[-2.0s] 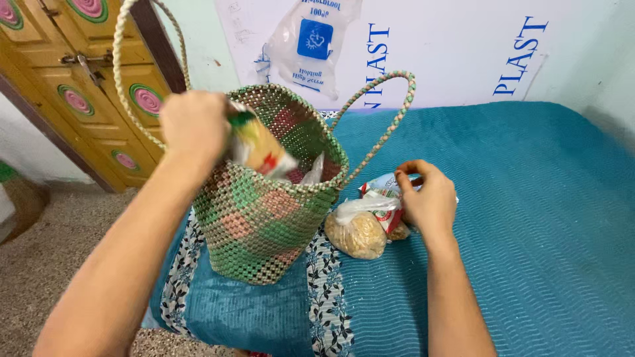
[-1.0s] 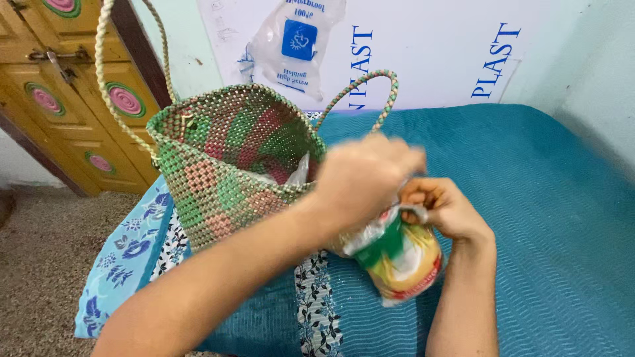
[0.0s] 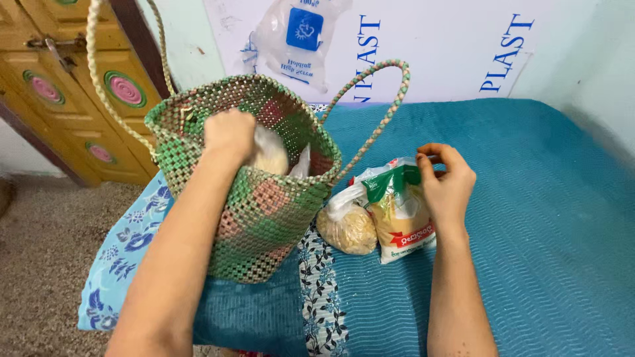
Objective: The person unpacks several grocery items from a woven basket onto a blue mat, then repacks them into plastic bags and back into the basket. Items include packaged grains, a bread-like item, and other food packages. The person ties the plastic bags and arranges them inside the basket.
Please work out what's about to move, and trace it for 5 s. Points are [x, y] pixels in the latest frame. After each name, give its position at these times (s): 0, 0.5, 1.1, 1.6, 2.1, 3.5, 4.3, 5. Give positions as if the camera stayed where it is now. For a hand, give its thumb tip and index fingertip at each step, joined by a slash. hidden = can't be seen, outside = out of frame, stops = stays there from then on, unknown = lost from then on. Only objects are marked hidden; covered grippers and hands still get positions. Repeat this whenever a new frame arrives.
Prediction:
knotted clear bag of pale yellow grains: [266, 154] [298, 161] hidden hidden hidden [471, 211] stops
long-tailed clear bag of white grains: [301, 164] [301, 164] [301, 164] [301, 164] [281, 156] [397, 184] [386, 192] [398, 181]
pale blue packet with barcode: hidden hidden hidden hidden hidden hidden [263, 139] [376, 231]
left hand: [245, 152]/[242, 134] [237, 160]/[215, 142] [282, 121]/[268, 105] [283, 172]/[279, 167] [274, 173]/[274, 169] [281, 142]/[278, 140] [255, 134]/[234, 141] [376, 214]/[362, 218]
right hand: [420, 155]/[421, 149] [401, 175]/[398, 164] [371, 220]/[367, 202] unknown

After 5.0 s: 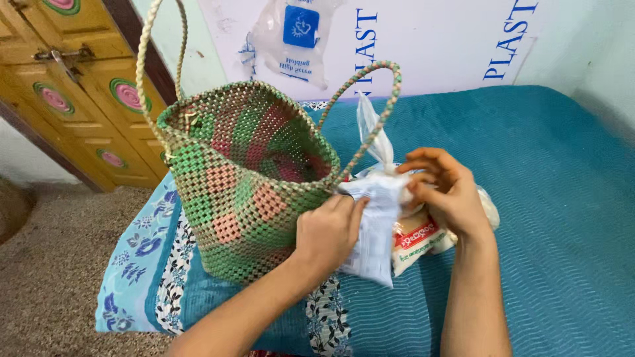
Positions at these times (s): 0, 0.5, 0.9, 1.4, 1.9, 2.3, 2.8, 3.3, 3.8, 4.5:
long-tailed clear bag of white grains: [389, 174] [389, 174] [389, 174] [389, 174] [389, 174] [389, 174] [389, 193] [381, 188] [393, 223] [271, 223]
pale blue packet with barcode: [371, 226] [353, 240] [354, 237] [351, 239] [360, 243] [366, 229] [248, 269] [271, 156] [297, 183] [297, 183]
left hand: [369, 209]/[357, 214] [276, 112]/[274, 115] [294, 158]/[287, 149] [264, 164]/[252, 182] [225, 186]/[223, 191] [380, 272]/[335, 211] [272, 276]/[233, 232] [261, 142]/[241, 135] [399, 251]/[385, 202] [260, 216]/[244, 195]
right hand: [411, 194]/[405, 159] [343, 233]/[335, 212] [341, 222]/[337, 205] [336, 215]/[342, 180] [340, 192]/[357, 200] [391, 197]/[395, 219] [393, 167]/[401, 176] [378, 176]/[394, 153] [405, 192]/[404, 183] [410, 180]/[413, 177]

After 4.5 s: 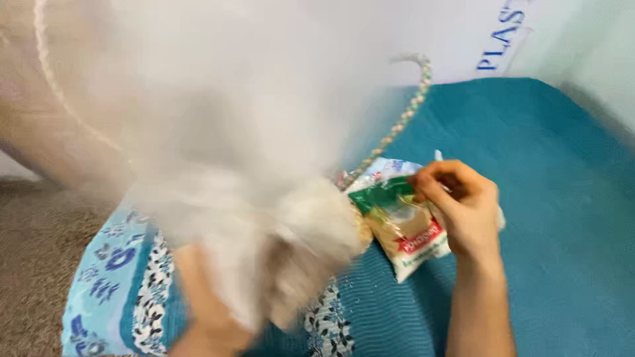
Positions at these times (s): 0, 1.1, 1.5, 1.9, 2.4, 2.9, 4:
green and yellow food packet with red label: [405, 224] [405, 224] [405, 224] [405, 224] [420, 231] [525, 215] [293, 173]
knotted clear bag of pale yellow grains: hidden [523, 208] [523, 251] [243, 121] [252, 177] stops
long-tailed clear bag of white grains: [278, 243] [254, 191] [254, 191] [254, 191] [254, 191] [254, 191] hidden
left hand: [264, 235]/[244, 210] [527, 275]/[501, 161] [478, 273]/[437, 243] [239, 136]/[206, 97] [398, 193]/[389, 156] [490, 259]/[476, 175] [224, 109]/[217, 80]
right hand: [424, 182]/[424, 178] [555, 175]/[569, 146] [509, 176]/[499, 152] [416, 179]/[420, 165] [421, 164]/[416, 167] [567, 171]/[543, 160] [406, 179]/[418, 160]

